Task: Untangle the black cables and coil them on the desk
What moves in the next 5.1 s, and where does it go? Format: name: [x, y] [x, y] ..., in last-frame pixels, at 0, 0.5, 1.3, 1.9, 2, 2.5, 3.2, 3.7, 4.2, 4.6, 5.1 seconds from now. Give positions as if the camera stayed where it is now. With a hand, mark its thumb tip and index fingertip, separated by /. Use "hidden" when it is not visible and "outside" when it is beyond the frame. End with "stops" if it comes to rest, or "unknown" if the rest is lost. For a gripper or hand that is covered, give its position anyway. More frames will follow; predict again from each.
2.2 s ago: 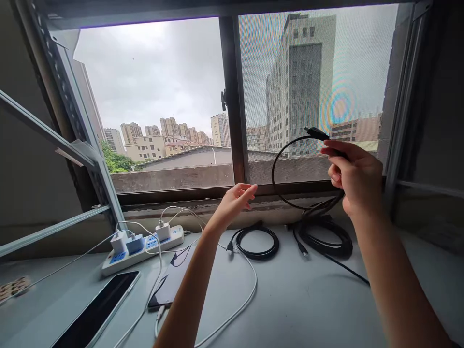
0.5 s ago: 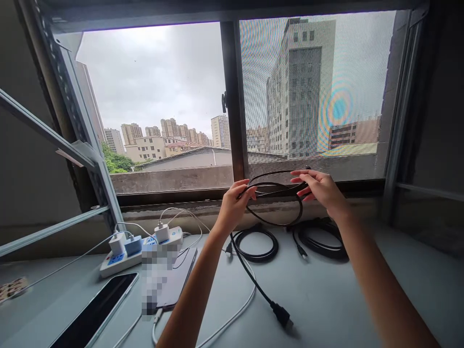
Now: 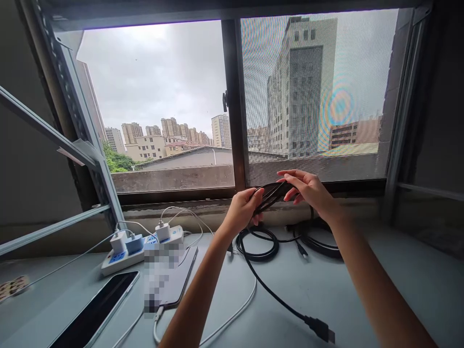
black HDMI cable: [270, 197] [268, 198] [261, 198] [259, 203] [259, 201] [255, 198] [254, 200] [264, 201] [269, 205] [264, 212] [254, 217]
left hand: [266, 188]/[259, 205] [257, 181]/[255, 199] [247, 179]/[252, 189] [222, 175]/[230, 180] [225, 176]/[233, 181] [224, 175]/[231, 181] [232, 174]/[239, 181] [242, 178]/[245, 190] [272, 205]/[263, 205] [262, 190]/[249, 200] [266, 189]/[249, 194]
right hand: [285, 176]/[276, 175] [283, 178]/[285, 174] [264, 191]/[261, 186] [279, 181]/[279, 177] [278, 184]/[277, 177] [280, 190]/[277, 182] [287, 175]/[285, 173] [307, 163]/[304, 164] [306, 153]/[307, 163] [283, 175]/[283, 178] [263, 193]/[267, 204]

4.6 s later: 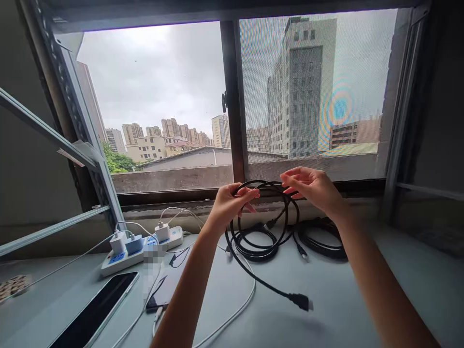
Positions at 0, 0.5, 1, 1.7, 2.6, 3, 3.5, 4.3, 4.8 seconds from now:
black HDMI cable: [262, 213] [252, 217] [259, 217] [255, 205] [258, 206] [256, 208] [273, 195] [246, 227] [275, 198]
left hand: [261, 191]/[247, 200] [264, 190]/[247, 194] [272, 190]/[260, 193] [228, 176]/[224, 177] [247, 177]/[251, 184] [224, 174]/[230, 182] [155, 175]/[163, 178] [197, 175]/[201, 182] [132, 177]/[141, 181]
right hand: [282, 175]/[282, 179] [261, 193]/[265, 205] [259, 195]/[268, 203] [291, 172]/[293, 175] [278, 178]/[274, 180] [286, 169]/[282, 177] [340, 157]/[336, 157] [283, 177]/[273, 174] [332, 158]/[340, 157]

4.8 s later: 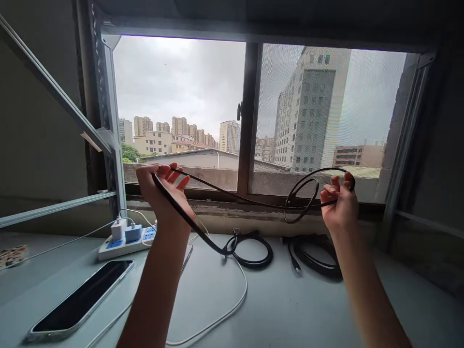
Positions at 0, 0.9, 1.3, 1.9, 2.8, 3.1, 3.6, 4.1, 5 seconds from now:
black HDMI cable: [279, 205] [264, 218] [254, 224] [250, 217] [243, 222] [248, 224] [254, 221] [258, 217] [244, 211]
left hand: [156, 167]/[164, 171] [148, 169]/[153, 173] [158, 167]/[159, 168] [167, 164]/[171, 164] [214, 165]/[226, 167] [240, 175]/[253, 173] [249, 179]/[257, 173] [245, 172]/[250, 164] [194, 156]/[207, 161]
right hand: [337, 176]/[343, 176] [334, 182]/[329, 174] [326, 181]/[316, 174] [322, 180]/[310, 186] [304, 193]/[291, 178] [305, 186]/[302, 174] [318, 181]/[305, 170] unknown

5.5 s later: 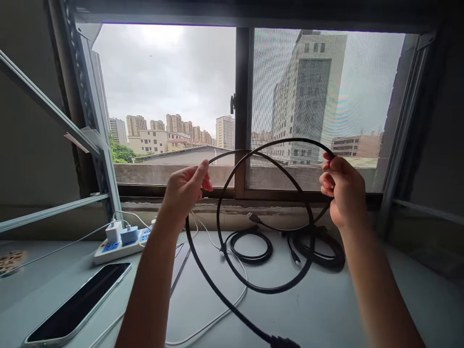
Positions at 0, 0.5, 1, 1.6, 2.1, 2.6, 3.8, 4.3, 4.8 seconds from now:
black HDMI cable: [261, 213] [281, 207] [272, 196] [286, 237] [296, 237] [311, 237] [357, 228] [389, 233] [403, 218]
left hand: [212, 162]/[213, 183] [253, 187]/[242, 200] [222, 163]/[209, 191] [263, 179]/[244, 196] [264, 171]/[256, 202] [276, 181]/[261, 201] outside/[314, 337] [299, 282]/[299, 261] [282, 256]/[255, 284]
right hand: [324, 160]/[323, 165] [339, 164]/[348, 163] [340, 162]/[336, 163] [305, 193]/[299, 181] [320, 170]/[321, 173] [347, 166]/[325, 171] [423, 151]/[438, 126] unknown

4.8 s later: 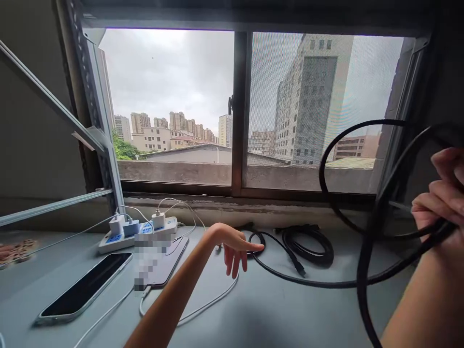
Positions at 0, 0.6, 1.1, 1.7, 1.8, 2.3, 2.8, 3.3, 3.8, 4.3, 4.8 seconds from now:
black HDMI cable: [370, 217] [289, 211] [264, 215] [252, 209] [254, 207] [251, 201] [256, 225] [257, 209] [257, 194] [246, 205] [241, 200]
left hand: [268, 251]/[242, 276] [248, 189]/[261, 191] [263, 204]/[269, 195] [242, 194]/[250, 194] [247, 190]/[247, 187] [237, 183]/[224, 201] [251, 190]/[239, 206] [269, 225]/[278, 252] [245, 191]/[248, 192] [232, 193]/[242, 187] [243, 189]/[234, 189]
right hand: [454, 153]/[448, 137] [324, 164]/[314, 154] [278, 178]/[273, 174] [249, 196]/[263, 208] [252, 193]/[264, 205] [260, 193]/[266, 187] [252, 196]/[248, 187] [256, 190]/[253, 174] [268, 184]/[270, 179] [256, 191]/[259, 179] [255, 190]/[257, 191]

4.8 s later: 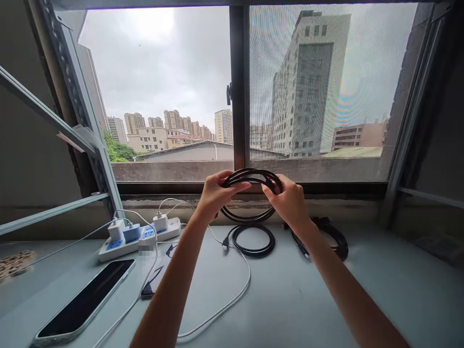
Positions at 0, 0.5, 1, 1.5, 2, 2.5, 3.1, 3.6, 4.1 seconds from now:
black HDMI cable: [250, 195] [256, 199] [256, 200] [260, 190] [258, 199] [258, 205] [252, 222] [255, 233] [254, 236]
left hand: [252, 183]/[242, 184] [254, 172]/[234, 191] [247, 167]/[225, 194] [236, 161]/[222, 192] [240, 167]/[226, 193] [243, 174]/[235, 194] [239, 211]/[238, 217] [246, 228]/[242, 224] [240, 231]/[238, 224]
right hand: [264, 184]/[266, 185] [266, 180]/[262, 162] [268, 178]/[267, 166] [269, 171]/[272, 189] [267, 179]/[268, 166] [267, 181]/[267, 174] [263, 207]/[262, 201] [263, 218]/[264, 216] [259, 223]/[261, 219]

